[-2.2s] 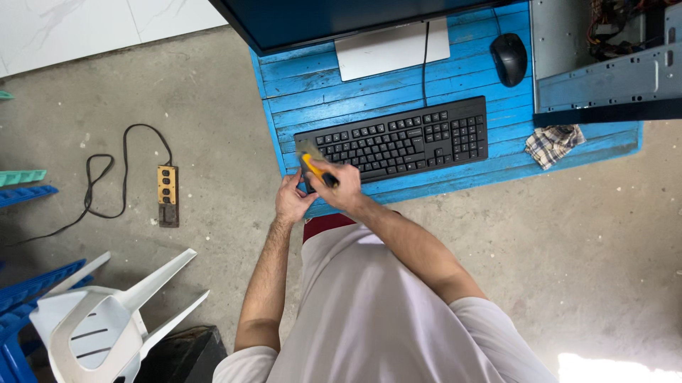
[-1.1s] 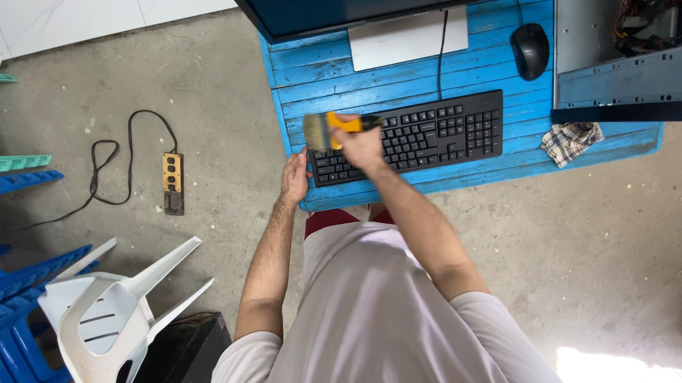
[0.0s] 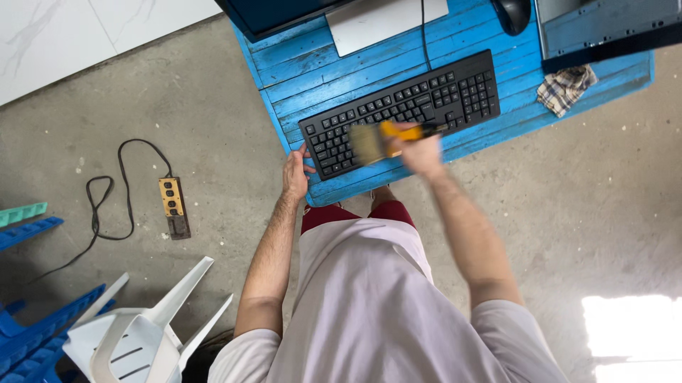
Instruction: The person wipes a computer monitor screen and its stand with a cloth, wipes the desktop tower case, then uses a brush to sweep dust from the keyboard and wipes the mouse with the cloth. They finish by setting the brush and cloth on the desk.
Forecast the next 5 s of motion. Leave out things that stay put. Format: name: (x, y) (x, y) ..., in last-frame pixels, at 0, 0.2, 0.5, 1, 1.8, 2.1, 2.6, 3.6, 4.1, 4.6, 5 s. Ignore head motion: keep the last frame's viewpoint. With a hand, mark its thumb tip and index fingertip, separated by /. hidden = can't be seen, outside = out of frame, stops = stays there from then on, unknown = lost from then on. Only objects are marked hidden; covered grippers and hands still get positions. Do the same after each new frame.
yellow-handled paintbrush: (389, 137) (495, 109) (413, 136) (426, 143) (444, 140) (398, 138) (364, 60) (325, 80) stops
plaid cloth: (565, 89) (565, 89) (565, 89) (565, 89) (565, 89) (555, 86) (497, 104) (483, 50) (467, 63) stops
black wired mouse: (511, 12) (511, 12) (511, 12) (511, 12) (511, 12) (511, 12) (511, 12) (511, 12) (509, 3) (461, 101) (424, 162)
left hand: (295, 152)/(306, 144) (297, 152)/(307, 142) (296, 151)/(307, 142) (291, 154)/(300, 143) (439, 141)/(442, 141) (400, 144)/(395, 140) (350, 75)/(358, 52) (324, 108)/(322, 90) (386, 133)/(381, 115) (444, 114)/(434, 100) (445, 151)/(439, 133)
right hand: (394, 140)/(398, 127) (490, 112)/(500, 98) (408, 156)/(409, 137) (428, 152)/(429, 137) (496, 145)/(492, 133) (534, 101)/(544, 96) (496, 119)/(495, 114) (451, 92)/(464, 68) (492, 21)/outside (473, 94)/(465, 95) (461, 90)/(463, 75)

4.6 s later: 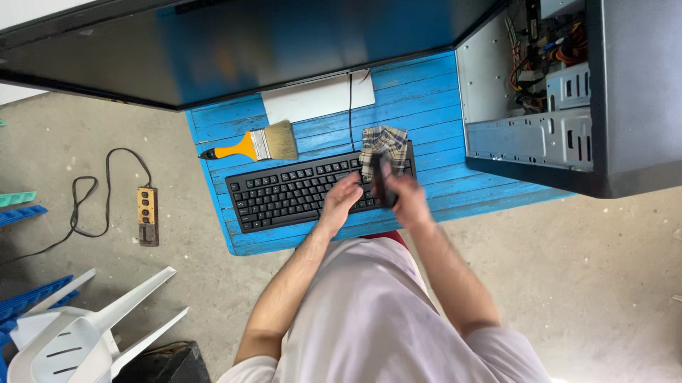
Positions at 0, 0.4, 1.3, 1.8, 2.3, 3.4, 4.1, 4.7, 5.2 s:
plaid cloth: (385, 148) (384, 150) (309, 204) (328, 199) (397, 116) (353, 173) (374, 163) (419, 120) (418, 142)
black wired mouse: (383, 180) (337, 232) (322, 232) (293, 252) (274, 271) (322, 232) (315, 220) (325, 241) (312, 232)
left hand: (360, 192)/(357, 175) (353, 228)/(357, 206) (328, 248)/(314, 220) (271, 239)/(310, 227) (274, 257)/(295, 252) (324, 203)/(339, 216) (295, 189)/(332, 195) (325, 206)/(349, 224) (299, 198)/(334, 207)
right hand: (389, 178)/(388, 175) (380, 172)/(387, 157) (323, 203)/(321, 203) (349, 189)/(326, 187) (407, 114)/(397, 112) (370, 152)/(358, 151) (400, 157)/(378, 148) (423, 118)/(414, 117) (432, 137)/(413, 131)

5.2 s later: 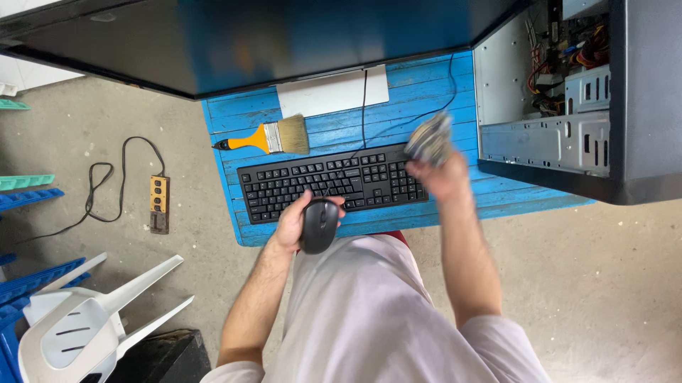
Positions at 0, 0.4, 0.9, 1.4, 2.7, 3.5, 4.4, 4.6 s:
plaid cloth: (429, 140) (385, 172) (473, 124) (424, 185) (459, 174) (476, 172) (461, 203) (456, 199)
black wired mouse: (319, 224) (359, 223) (342, 230) hidden hidden (446, 163) (452, 172) (448, 171)
left hand: (308, 190)/(342, 202) (358, 189)/(379, 207) (332, 193)/(362, 207) (404, 158)/(430, 163) (432, 142)/(458, 150) (437, 135)/(438, 127) (443, 122)/(446, 130) (418, 75)/(417, 77)
right hand: (444, 136)/(425, 130) (383, 171)/(379, 168) (480, 117)/(471, 109) (404, 223)/(424, 178) (433, 206)/(451, 173) (461, 179)/(466, 157) (448, 192)/(451, 182) (449, 186)/(447, 180)

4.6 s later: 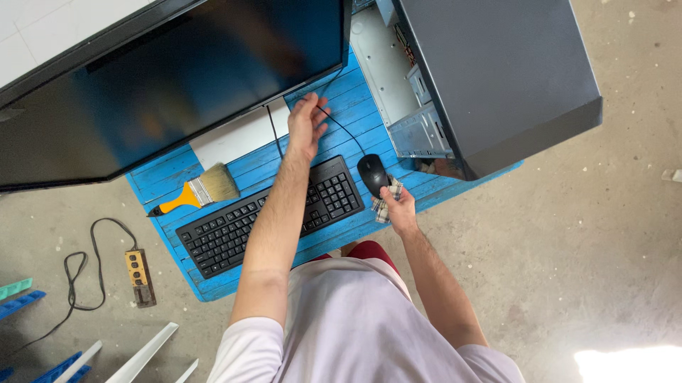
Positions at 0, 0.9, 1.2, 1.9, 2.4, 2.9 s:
plaid cloth: (386, 200) (310, 194) (259, 174) stops
left hand: (314, 98)/(318, 99) (271, 204)/(266, 200) (235, 225)/(230, 221) (157, 250)/(179, 219) (158, 263)/(180, 227) outside/(101, 354)
right hand: (383, 188)/(382, 183) (328, 170)/(318, 169) (301, 145)/(309, 130) (357, 191)/(337, 175) (367, 172)/(342, 160) (377, 293)/(352, 236)

